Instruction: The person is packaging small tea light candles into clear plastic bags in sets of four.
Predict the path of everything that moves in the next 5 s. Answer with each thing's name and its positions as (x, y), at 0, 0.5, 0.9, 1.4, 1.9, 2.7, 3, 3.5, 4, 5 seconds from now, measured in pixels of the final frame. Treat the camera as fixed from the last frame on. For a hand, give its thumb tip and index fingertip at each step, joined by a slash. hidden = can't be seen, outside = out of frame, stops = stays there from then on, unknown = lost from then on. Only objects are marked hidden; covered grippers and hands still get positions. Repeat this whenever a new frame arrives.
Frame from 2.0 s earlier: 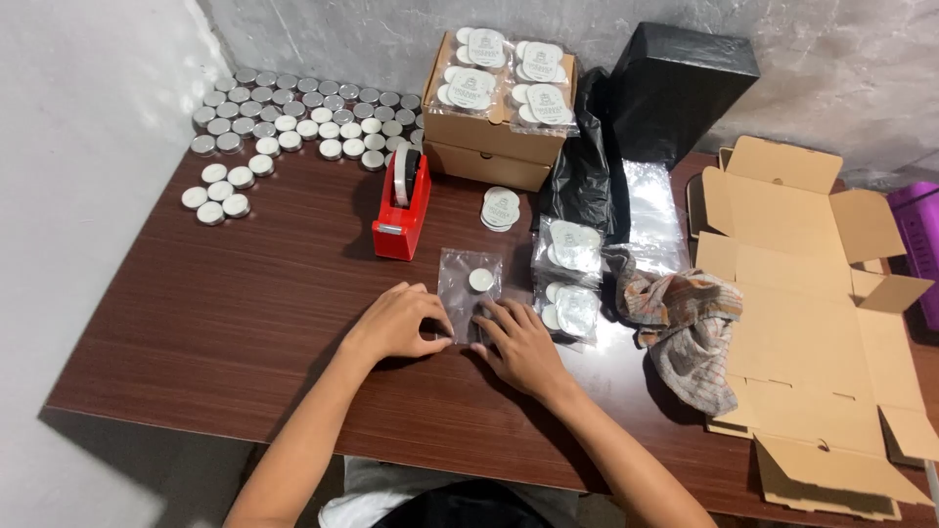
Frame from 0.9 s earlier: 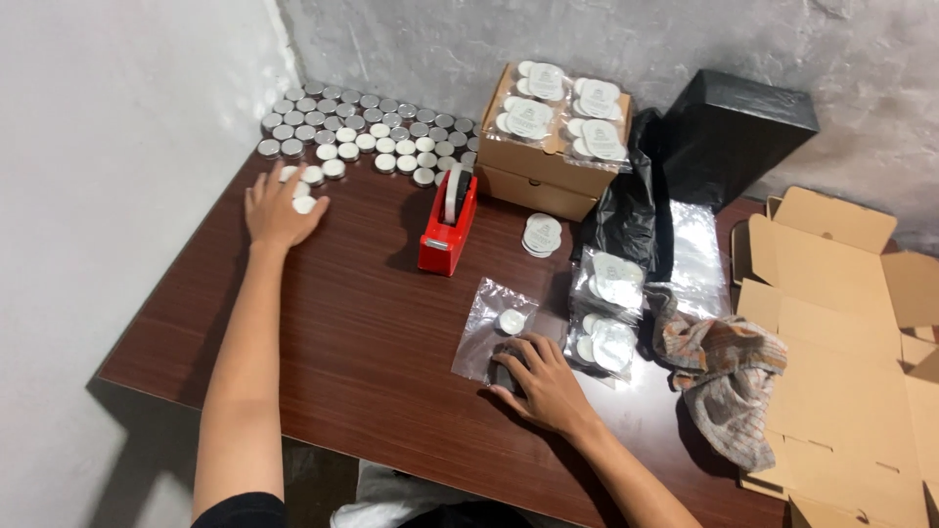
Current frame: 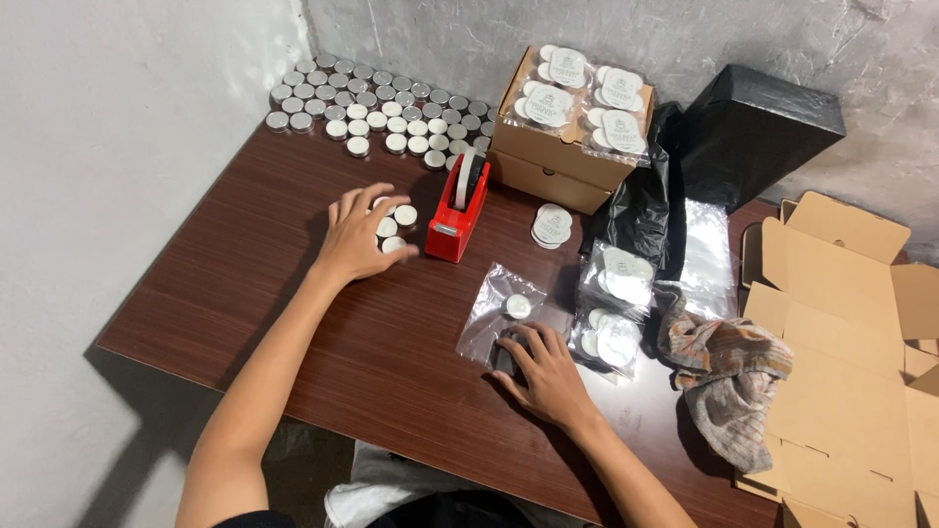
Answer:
checked cloth rag: (726, 381) (726, 381) (729, 367) (758, 390) (714, 377) (670, 404) (658, 401) (664, 401) (661, 398) (659, 394)
white tea light candle: (393, 246) (397, 264) (469, 289) (549, 326) (544, 306) (567, 312) (580, 322) (580, 318) stops
left hand: (416, 254)/(407, 201) (404, 284)/(403, 254) (467, 309)/(475, 281) (542, 346)/(545, 317) (558, 315)/(560, 282) (565, 330)/(554, 291) (578, 344)/(573, 309) (574, 336)/(571, 303) (568, 335)/(564, 297) (568, 339)/(565, 307)
right hand: (494, 370)/(499, 340) (503, 370)/(508, 338) (748, 369)/(793, 350) (624, 380)/(639, 338) (756, 362)/(744, 363) (561, 326)/(565, 293) (565, 318)/(565, 306) (581, 316)/(584, 320) (560, 333)/(574, 316) (574, 322)/(569, 307)

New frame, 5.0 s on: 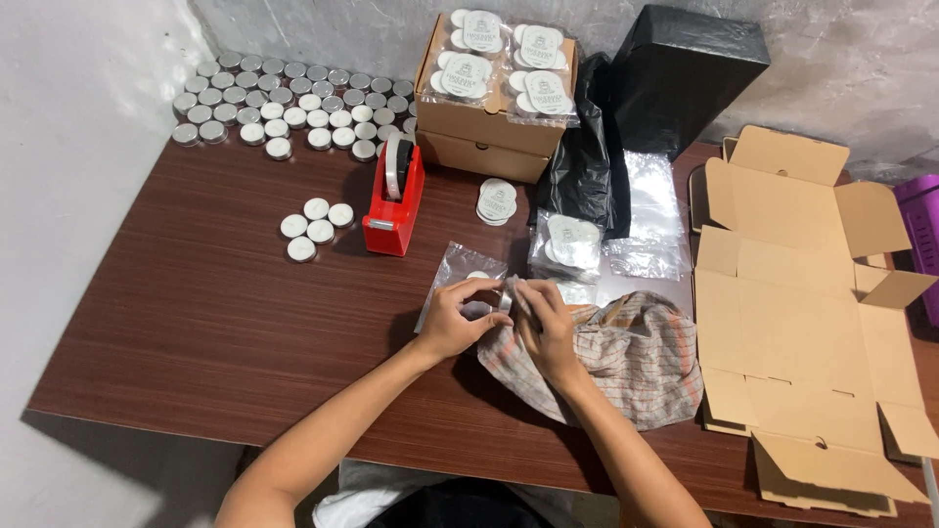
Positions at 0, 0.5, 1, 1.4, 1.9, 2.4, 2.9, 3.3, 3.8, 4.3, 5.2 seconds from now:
right hand: (520, 300)/(512, 286) (516, 304)/(508, 292) (523, 296)/(513, 283) (520, 308)/(507, 301) (519, 300)/(522, 291) (509, 313)/(513, 293) (520, 300)/(515, 281) (519, 297)/(511, 286) (542, 288)/(538, 274) (515, 311)/(506, 300) (515, 310)/(505, 301)

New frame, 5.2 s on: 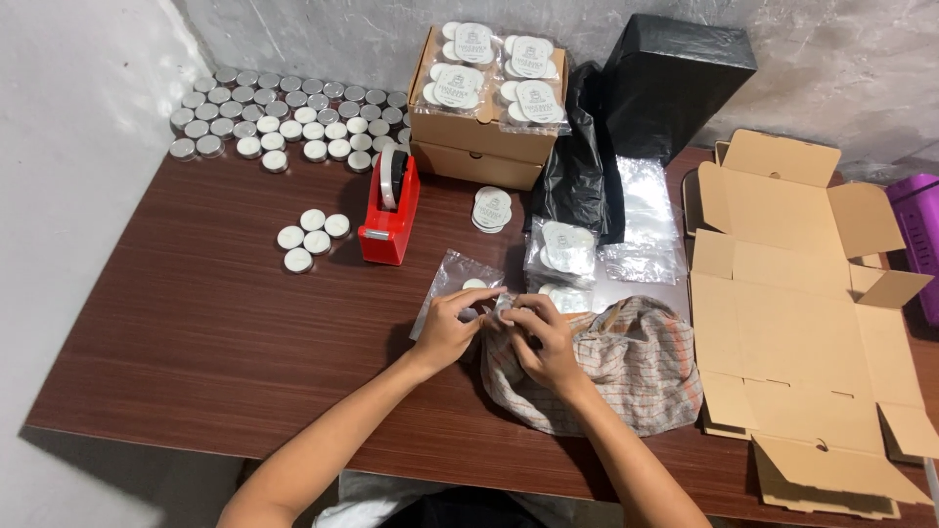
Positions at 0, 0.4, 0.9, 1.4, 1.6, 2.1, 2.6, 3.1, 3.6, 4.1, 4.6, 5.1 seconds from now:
white tea light candle: (502, 305) (498, 305) (498, 305) (499, 300) (496, 298) (495, 298) (504, 322) (504, 328) (495, 306) stops
left hand: (505, 312)/(506, 290) (507, 321)/(504, 288) (502, 318)/(502, 284) (502, 309)/(505, 285) (502, 313)/(496, 280) (503, 309)/(496, 281) (513, 343)/(512, 309) (510, 347)/(510, 313) (504, 321)/(505, 289) (508, 324)/(505, 293) (506, 320)/(500, 288) (499, 316)/(494, 286)
right hand: (511, 318)/(500, 309) (512, 311)/(505, 299) (508, 326)/(505, 323) (512, 323)/(508, 318) (523, 309)/(520, 303) (520, 310)/(512, 309) (515, 322)/(562, 260) (521, 314)/(597, 257) (535, 319)/(535, 312) (517, 315)/(513, 293) (511, 321)/(510, 302) (499, 322)/(494, 313)

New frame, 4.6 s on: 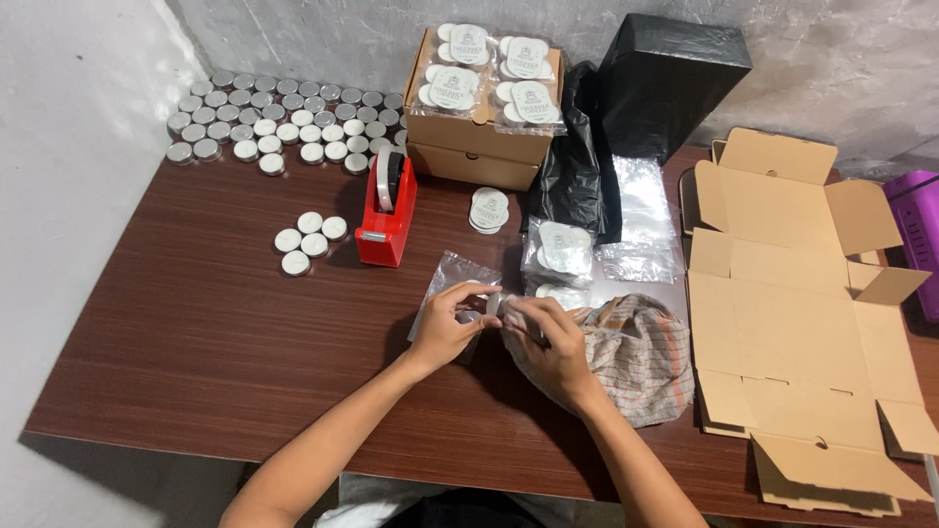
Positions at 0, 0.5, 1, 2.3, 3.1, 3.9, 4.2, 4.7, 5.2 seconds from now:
right hand: (509, 321)/(508, 302) (497, 323)/(491, 313) (511, 319)/(504, 323) (517, 315)/(513, 297) (518, 320)/(506, 310) (513, 323)/(508, 294) (510, 323)/(502, 313) (512, 317)/(511, 318) (524, 308)/(512, 306)

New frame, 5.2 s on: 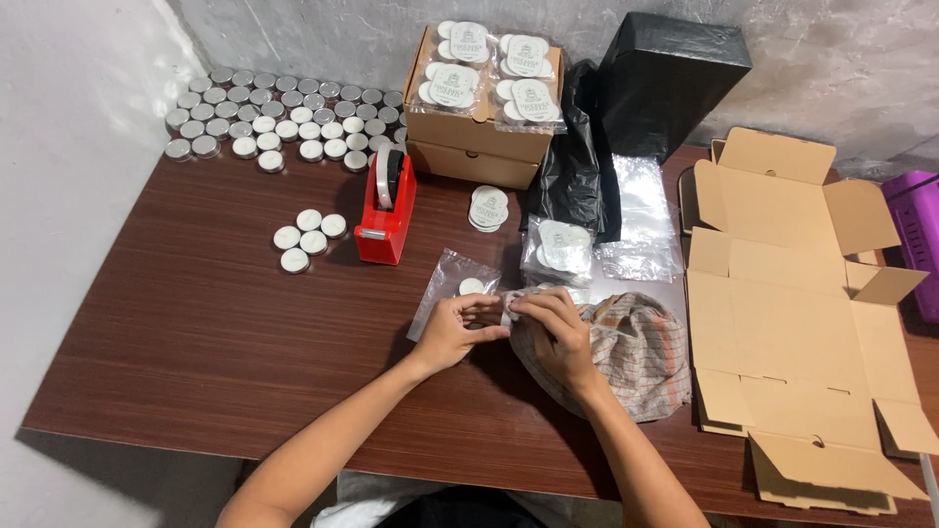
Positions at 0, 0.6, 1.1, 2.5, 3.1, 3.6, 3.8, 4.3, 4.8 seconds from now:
left hand: (507, 334)/(500, 300) (506, 321)/(496, 285) (510, 332)/(504, 296) (504, 315)/(500, 287) (506, 327)/(497, 296) (512, 334)/(505, 294) (511, 331)/(504, 298) (503, 317)/(494, 284) (509, 325)/(504, 292)
right hand: (524, 307)/(512, 304) (507, 327)/(506, 305) (528, 302)/(529, 298) (513, 308)/(507, 294) (525, 310)/(504, 310) (526, 299)/(507, 293) (518, 311)/(508, 295) (510, 329)/(520, 301) (520, 303)/(520, 297)

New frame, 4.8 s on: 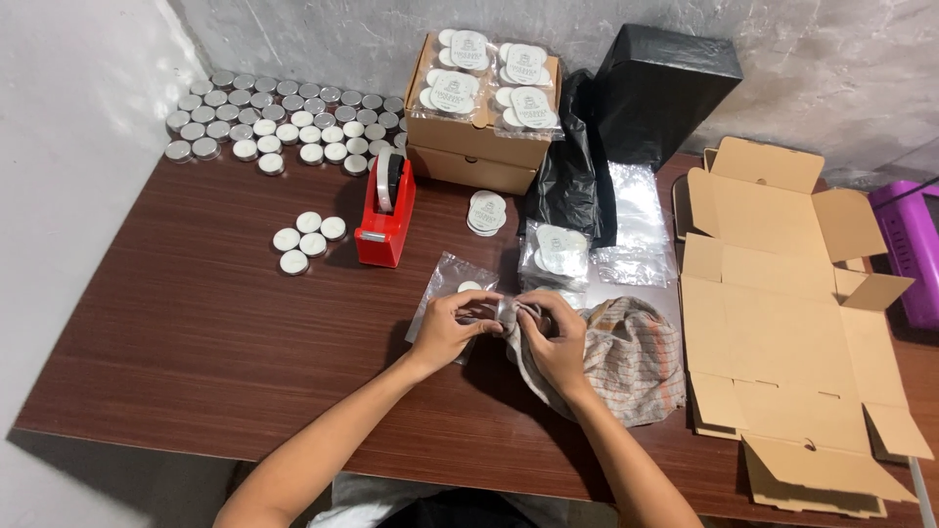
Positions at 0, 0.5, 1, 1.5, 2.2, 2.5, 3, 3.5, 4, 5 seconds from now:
checked cloth rag: (610, 361) (611, 360) (614, 360) (611, 357) (610, 358) (611, 358) (611, 359) (614, 358) (612, 358) (691, 356)
white tea light candle: (502, 311) (498, 309) (502, 311) (501, 315) (499, 310) (504, 311) (502, 313) (497, 311) (497, 312) (463, 297)
left hand: (508, 327)/(503, 295) (502, 319)/(499, 293) (506, 325)/(501, 296) (507, 327)/(503, 299) (506, 319)/(502, 291) (509, 327)/(507, 294) (504, 327)/(503, 300) (508, 327)/(504, 295) (509, 329)/(502, 295) (471, 310)/(465, 269)
right hand: (519, 305)/(519, 299) (505, 320)/(499, 306) (516, 305)/(509, 295) (512, 318)/(504, 311) (514, 311)/(513, 305) (521, 304)/(519, 296) (508, 323)/(502, 319) (511, 314)/(509, 309) (507, 321)/(505, 321) (696, 356)/(704, 347)

